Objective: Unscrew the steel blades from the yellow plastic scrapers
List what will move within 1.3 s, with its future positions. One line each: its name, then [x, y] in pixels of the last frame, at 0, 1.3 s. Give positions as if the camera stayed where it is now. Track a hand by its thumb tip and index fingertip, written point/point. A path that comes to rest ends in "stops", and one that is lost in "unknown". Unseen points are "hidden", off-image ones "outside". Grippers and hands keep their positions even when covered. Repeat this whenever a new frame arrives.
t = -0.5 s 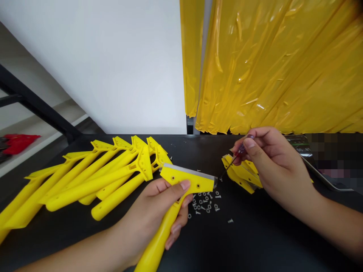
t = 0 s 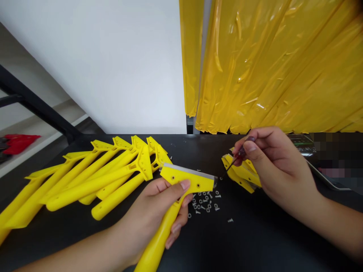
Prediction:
right hand: [246, 144]/[247, 143] [238, 165]/[243, 157]

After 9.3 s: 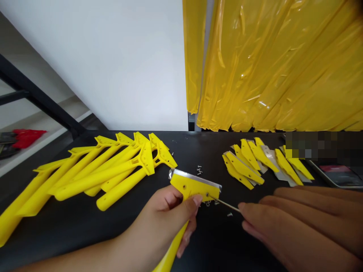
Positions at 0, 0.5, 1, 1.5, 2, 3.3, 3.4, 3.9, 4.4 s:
yellow scraper with steel blade: [181, 223] [180, 219] [175, 202] [183, 213] [210, 239] [177, 201] stops
small red-handled screwdriver: hidden hidden hidden hidden [241, 187] [256, 166] [245, 180] [244, 182] [248, 188]
small steel screw: hidden [205, 190] [203, 174] [217, 194] [243, 246] [208, 179] stops
small steel screw: [230, 215] [230, 215] [230, 215] [230, 215] [230, 215] [230, 215] [230, 215] [229, 211] [231, 207]
left hand: [205, 193]/[191, 219] [199, 188]/[191, 214] [181, 172]/[193, 181] [194, 182]/[204, 194] [216, 219]/[225, 227] [186, 171]/[184, 178] stops

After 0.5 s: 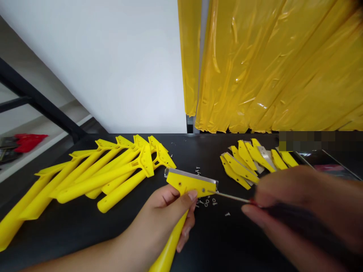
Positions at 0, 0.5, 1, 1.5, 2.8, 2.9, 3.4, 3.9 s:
yellow scraper with steel blade: [179, 219] [174, 202] [182, 213] [207, 237] [176, 202] stops
small red-handled screwdriver: hidden hidden hidden [236, 187] [251, 167] [241, 180] [240, 182] [243, 188]
small steel screw: [203, 190] [201, 175] [214, 194] [238, 242] [206, 180] stops
small steel screw: [227, 215] [227, 215] [227, 215] [227, 215] [227, 215] [227, 215] [226, 210] [228, 206]
left hand: [198, 188]/[190, 214] [180, 173]/[191, 182] [192, 183]/[202, 194] [212, 217]/[222, 225] [185, 172]/[183, 179] stops

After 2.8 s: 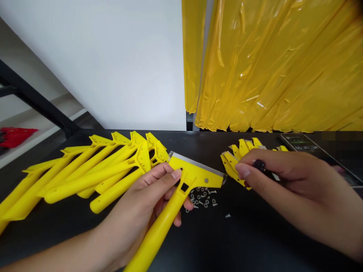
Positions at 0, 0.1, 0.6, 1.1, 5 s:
yellow scraper with steel blade: [175, 204] [175, 204] [175, 207] [176, 206] [170, 221]
small red-handled screwdriver: [255, 168] [244, 181] [243, 184] [247, 190] hidden
left hand: [184, 172]/[182, 179] [184, 173]/[182, 180] [186, 174]/[184, 181] [186, 174]/[182, 180] [192, 190]/[179, 191]
right hand: [235, 169]/[244, 184] [230, 171]/[241, 189] [229, 171]/[238, 192] [234, 183]/[241, 200] unknown

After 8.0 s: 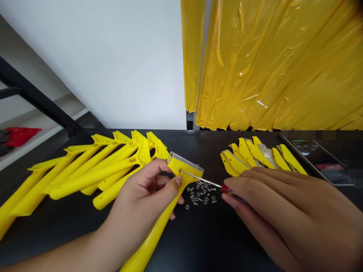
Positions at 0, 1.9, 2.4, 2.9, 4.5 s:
yellow scraper with steel blade: [168, 209] outside stops
small red-handled screwdriver: [228, 190] hidden [255, 172] [256, 171] [267, 182]
yellow scraper handle without blade: [106, 171] hidden [128, 165] [166, 239] [193, 245]
yellow plastic clamp plate: hidden [239, 166] [239, 166] [239, 166] [240, 176]

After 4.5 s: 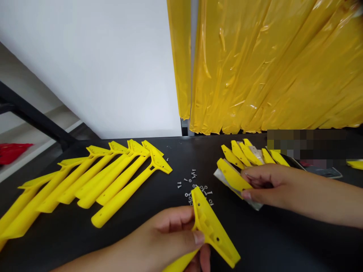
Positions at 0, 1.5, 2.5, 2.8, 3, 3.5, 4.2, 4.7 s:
small red-handled screwdriver: [258, 182] [259, 206] [239, 186] [246, 193] [250, 197] [251, 193] [232, 222] [232, 226]
yellow scraper handle without blade: [192, 248] [190, 261] [195, 251] [195, 252] [196, 253] [199, 255] [203, 254] [204, 257]
yellow plastic clamp plate: [234, 178] [229, 239] [234, 227] [291, 249] [291, 249] hidden hidden hidden
steel scraper blade: [237, 190] [236, 264] [215, 234] [207, 233] [208, 228] [235, 217] [222, 232] [222, 237]
left hand: [213, 231]/[221, 239] [212, 215]/[225, 261] [225, 240]/[222, 254] [220, 229]/[219, 249] [215, 226]/[217, 250] [222, 236]/[224, 250] [228, 236]/[228, 256] [231, 238]/[222, 268]
right hand: [238, 192]/[255, 199] [239, 232]/[240, 225] [229, 197]/[217, 188] unknown

